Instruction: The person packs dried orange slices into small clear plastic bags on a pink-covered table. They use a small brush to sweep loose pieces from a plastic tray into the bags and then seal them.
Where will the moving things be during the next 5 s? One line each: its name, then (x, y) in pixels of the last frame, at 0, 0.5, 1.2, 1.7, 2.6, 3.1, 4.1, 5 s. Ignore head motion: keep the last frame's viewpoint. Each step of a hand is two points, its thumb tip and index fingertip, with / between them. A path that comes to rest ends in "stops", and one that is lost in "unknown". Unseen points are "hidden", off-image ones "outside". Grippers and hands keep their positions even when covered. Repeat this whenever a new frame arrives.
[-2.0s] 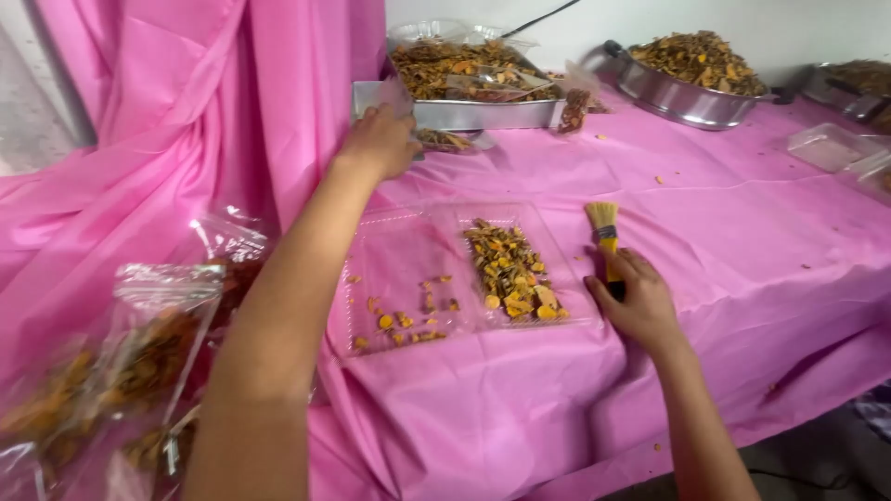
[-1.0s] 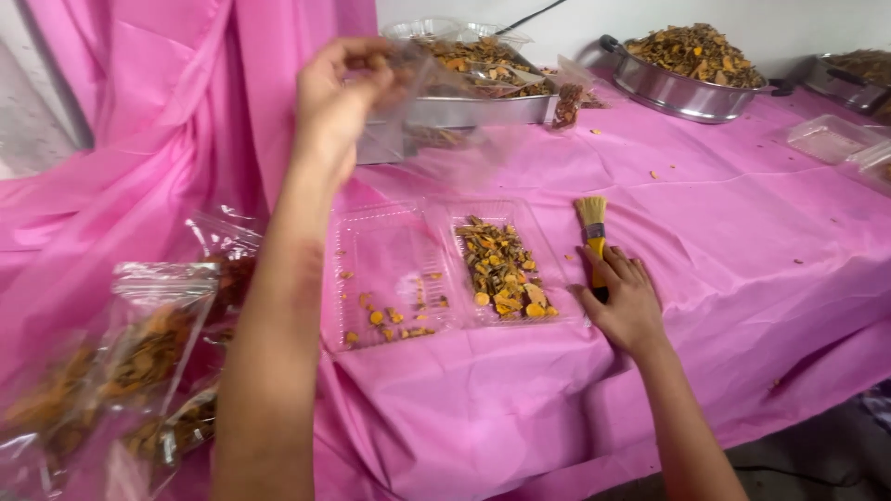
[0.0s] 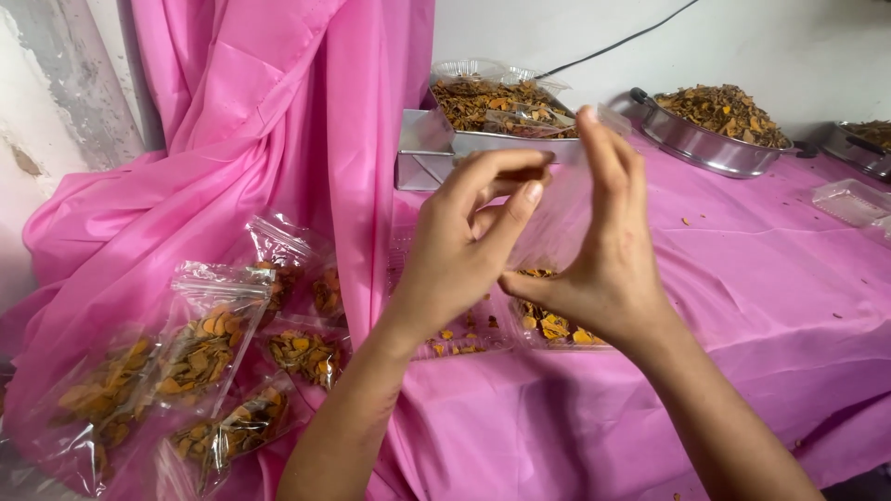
clear plastic zip bag: (560, 209) (570, 224) (547, 188) (562, 230) (601, 298) (596, 308) (617, 302) (601, 306)
left hand: (538, 194)/(548, 158) (557, 220)/(577, 187) (526, 258)/(580, 214) (545, 211)/(545, 215) (547, 413)/(594, 233) (522, 384)/(573, 247) (535, 227)/(518, 217) (526, 236)/(531, 232)
right hand: (505, 256)/(591, 125) (513, 277)/(603, 168) (544, 250)/(566, 221) (568, 291)/(536, 273) (617, 366)/(579, 332) (649, 367)/(607, 346) (628, 394)/(614, 350) (597, 396)/(601, 341)

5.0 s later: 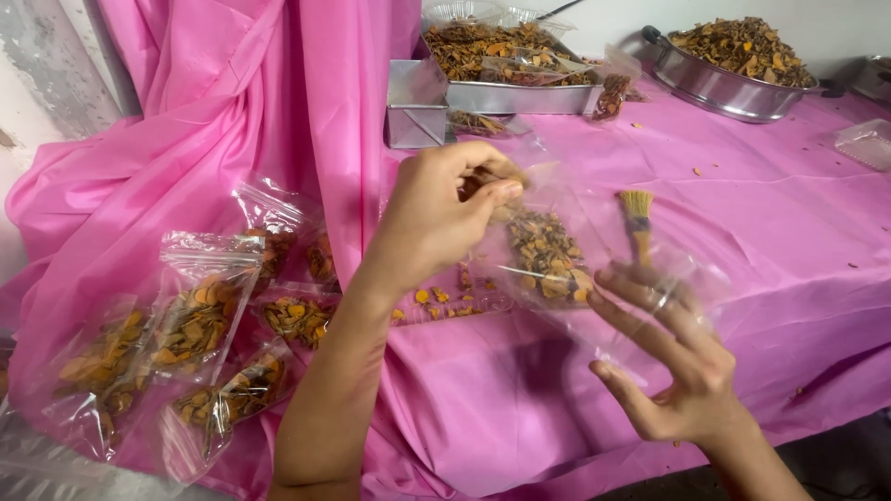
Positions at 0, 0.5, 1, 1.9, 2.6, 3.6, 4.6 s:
clear plastic zip bag: (599, 264) (608, 229) (642, 240) (604, 236) (606, 253) (622, 228) (636, 252)
left hand: (519, 192)/(526, 188) (562, 192)/(515, 154) (570, 188)/(542, 188) (527, 161)/(521, 192) (526, 144)/(546, 200) (515, 179)/(547, 168) (531, 142)/(531, 196)
right hand: (594, 357)/(599, 301) (673, 313)/(646, 304) (671, 321)/(649, 301) (640, 297)/(624, 277) (654, 325)/(638, 315) (724, 328)/(662, 293) (759, 330)/(730, 262)

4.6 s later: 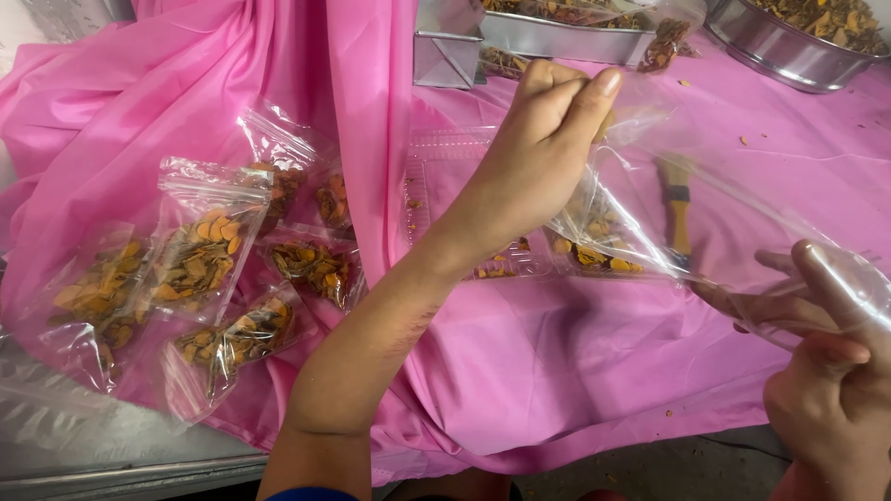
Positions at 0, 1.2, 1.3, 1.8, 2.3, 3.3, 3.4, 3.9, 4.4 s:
clear plastic zip bag: (710, 223) (778, 201) (794, 200) (803, 210) (810, 210) (820, 199) (815, 204) (758, 247) (732, 226)
left hand: (608, 76)/(592, 146) (710, 296)/(712, 150) (716, 292)/(719, 128) (706, 229)/(680, 194) (687, 160)/(751, 104) (677, 146)/(721, 117) (676, 138)/(707, 125) (662, 138)/(652, 149) (720, 225)/(711, 29)
right hand: (843, 323)/(814, 244) outside/(793, 317) outside/(794, 311) outside/(781, 313) outside/(785, 304) outside/(865, 268) (876, 333)/outside (800, 372)/(797, 332) (793, 329)/(756, 252)

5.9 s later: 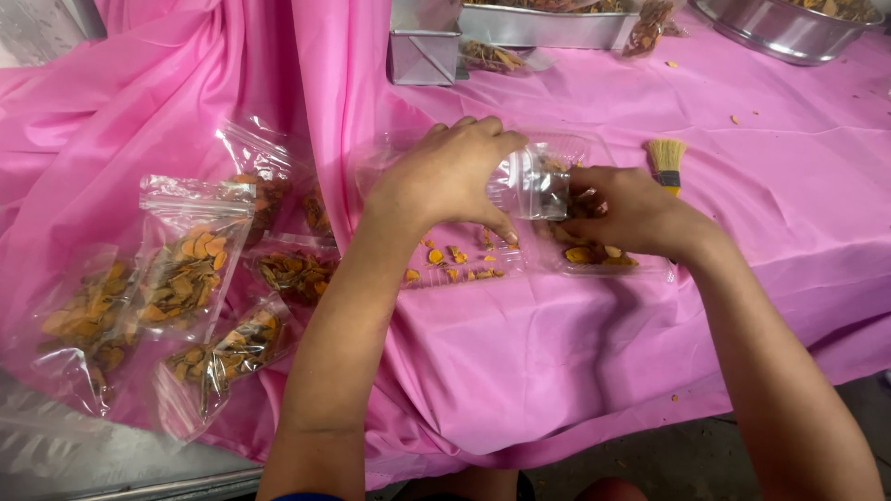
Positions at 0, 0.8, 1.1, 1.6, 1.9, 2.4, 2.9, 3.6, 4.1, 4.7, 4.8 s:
clear plastic zip bag: (480, 178) (492, 183) (490, 184) (492, 179) (492, 182) (500, 176) (501, 171) (499, 168) (500, 170) (500, 178) (499, 178)
bunch of dried orange slices: (588, 216) (590, 169) (593, 166) (590, 170) (583, 173) (571, 178) (580, 212) (583, 220) (572, 219) stops
left hand: (509, 250)/(518, 154) (551, 216)/(534, 151) (556, 211)/(533, 152) (548, 214)/(545, 143) (548, 213)/(545, 142) (559, 215)/(556, 135) (558, 207)/(549, 123) (552, 194)/(543, 111) (550, 198)/(538, 122) stops
right hand: (566, 232)/(556, 190) (587, 151)/(592, 136) (599, 153)/(588, 137) (611, 138)/(591, 132) (601, 144)/(595, 125) (642, 120)/(609, 104) (593, 180)/(591, 168) (582, 181)/(570, 185) (546, 200)/(537, 181) (550, 232)/(561, 208) (552, 240)/(553, 200)

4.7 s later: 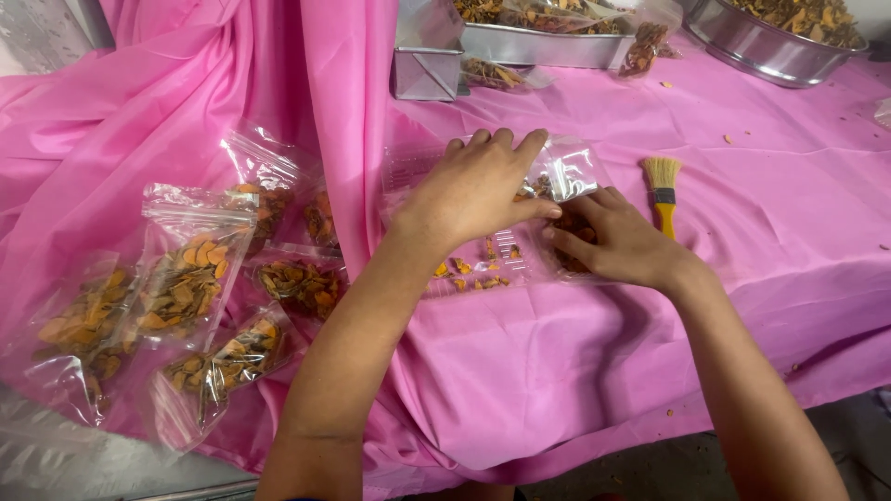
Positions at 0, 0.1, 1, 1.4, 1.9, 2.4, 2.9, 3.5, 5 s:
clear plastic zip bag: (501, 188) (500, 187) (505, 193) (517, 196) (528, 202) (529, 198) (541, 208) (520, 188) (467, 198)
bunch of dried orange slices: (572, 231) (572, 232) (586, 255) (633, 207) (626, 173) (628, 182) (642, 175) (621, 174) (613, 258)
left hand: (552, 212)/(539, 137) (551, 209)/(536, 136) (562, 216)/(545, 145) (565, 227)/(562, 156) (593, 234)/(587, 151) (592, 232)/(584, 150) (606, 247)/(596, 166) (596, 217)/(597, 128) (511, 234)/(527, 163)
right hand: (549, 241)/(560, 217) (551, 249)/(551, 210) (560, 246)/(567, 261) (627, 158)/(618, 189) (637, 112)/(620, 144) (626, 122)/(614, 130) (635, 123)/(625, 127) (650, 132)/(642, 114) (588, 158)/(576, 172)

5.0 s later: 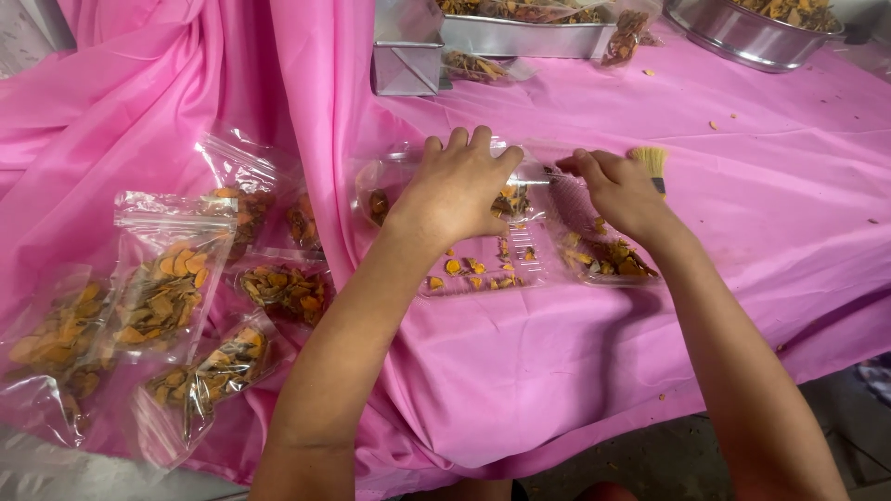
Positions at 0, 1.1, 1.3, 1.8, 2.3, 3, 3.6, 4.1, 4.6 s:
clear plastic zip bag: (452, 198) (452, 215) (454, 216) (456, 217) (458, 216) (455, 216) (499, 197) (566, 117) (560, 210)
bunch of dried orange slices: (601, 253) (598, 259) (599, 261) (595, 263) (592, 262) (587, 278) (598, 275) (600, 269) (675, 218)
left hand: (499, 232)/(513, 159) (511, 246)/(509, 175) (516, 247)/(510, 177) (513, 243)/(513, 177) (518, 245)/(513, 177) (515, 247)/(515, 181) (549, 234)/(550, 154) (604, 141)/outside (604, 261)/(628, 163)
right hand: (574, 152)/(562, 167) (612, 229)/(618, 257) (603, 228)/(609, 256) (601, 235)/(608, 255) (593, 233)/(574, 244) (567, 260)/(593, 290) (577, 252)/(600, 289) (572, 236)/(618, 282) (666, 142)/(677, 188)

